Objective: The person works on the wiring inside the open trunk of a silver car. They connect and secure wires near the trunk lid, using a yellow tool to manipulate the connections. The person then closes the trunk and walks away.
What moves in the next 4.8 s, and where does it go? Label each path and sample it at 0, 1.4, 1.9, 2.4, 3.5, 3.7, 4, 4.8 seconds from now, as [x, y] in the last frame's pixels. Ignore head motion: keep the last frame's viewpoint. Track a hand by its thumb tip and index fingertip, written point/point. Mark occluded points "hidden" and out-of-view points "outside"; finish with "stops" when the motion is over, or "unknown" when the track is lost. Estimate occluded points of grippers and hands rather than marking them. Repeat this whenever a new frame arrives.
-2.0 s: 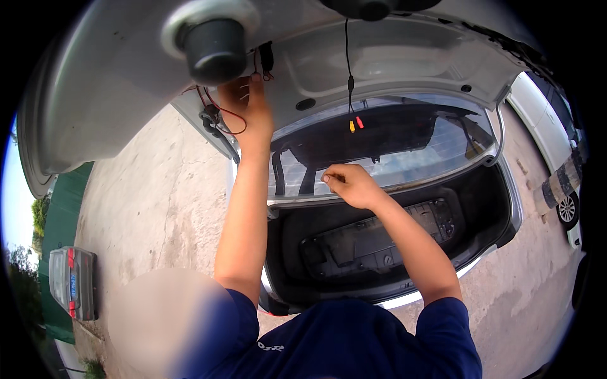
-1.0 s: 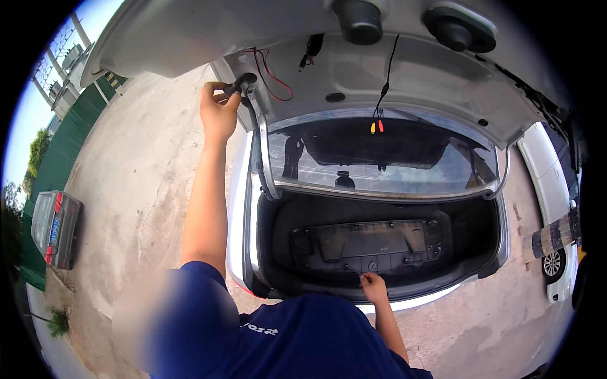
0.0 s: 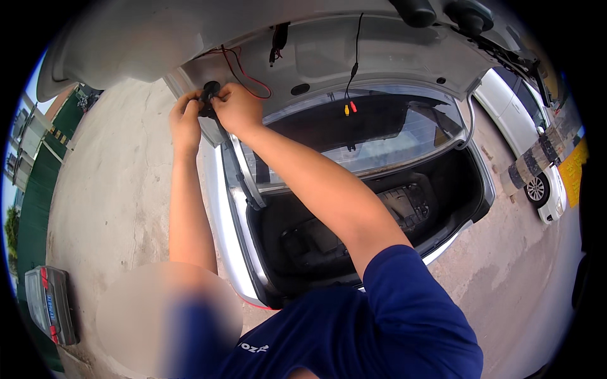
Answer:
black rubber wiring boot: [206, 100] [216, 90] [213, 96] [220, 95] [227, 92] [228, 99] [232, 98] [226, 97]
left hand: [195, 102]/[203, 94] [216, 89]/[212, 89] [217, 94]/[214, 94] [214, 87]/[211, 94] [213, 87]/[215, 92] [220, 85]/[217, 87] [220, 88]/[223, 89] [213, 93]/[218, 96]
right hand: [214, 101]/[221, 99] [222, 94]/[228, 96] [223, 95]/[227, 97] [232, 99]/[225, 103] [224, 82]/[232, 95] [225, 84]/[235, 93] [282, 74]/[276, 71] [311, 14]/[311, 8]

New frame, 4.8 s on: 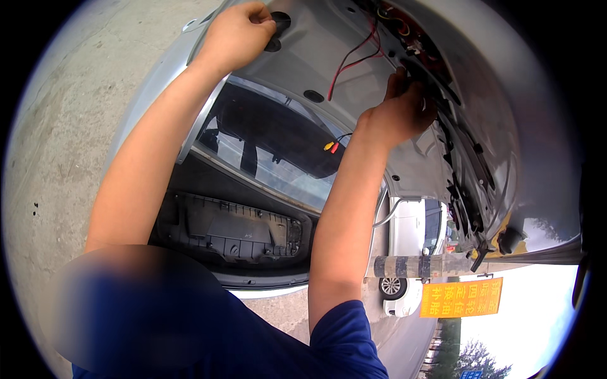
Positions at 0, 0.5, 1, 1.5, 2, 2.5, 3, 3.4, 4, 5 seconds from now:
black rubber wiring boot: [273, 42] [272, 41] [274, 42] [272, 40] [278, 44] [274, 37] [270, 29] stops
cable with single yellow RCA plug: hidden hidden [288, 18] [280, 19] [280, 19] [280, 20] [280, 22] [283, 30] [302, 42] [298, 26]
left hand: [268, 24]/[266, 31] [267, 26]/[268, 31] [275, 23]/[270, 25] [269, 27]/[268, 23] [287, 20]/[271, 32] [283, 28]/[274, 29] [285, 32]/[276, 32] [284, 40]/[280, 36] [288, 39]/[300, 32] [130, 226]/[132, 219]
right hand: [419, 84]/[421, 80] [418, 83]/[425, 80] [412, 68]/[410, 66] [401, 68]/[398, 63] [399, 64]/[392, 62] [394, 64]/[388, 59] [389, 62]/[389, 58] [389, 58]/[383, 57] [393, 70]/[398, 65] [251, 273]/[248, 272]

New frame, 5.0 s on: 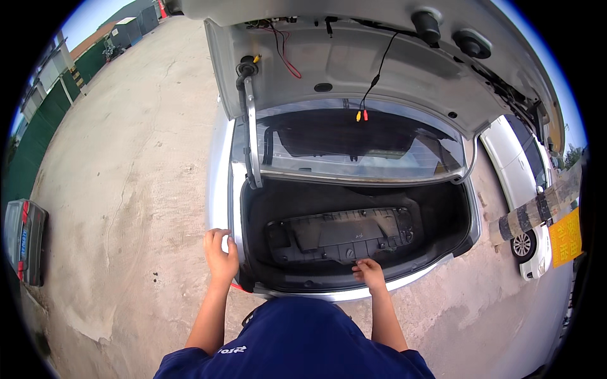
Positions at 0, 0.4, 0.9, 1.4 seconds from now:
left hand: [229, 238]/[229, 232] [256, 306]/[255, 302] [216, 327]/[215, 323] [149, 283]/[149, 279]
right hand: [359, 262]/[356, 263] [315, 307]/[318, 304] [312, 310]/[314, 311] [247, 320]/[249, 320]

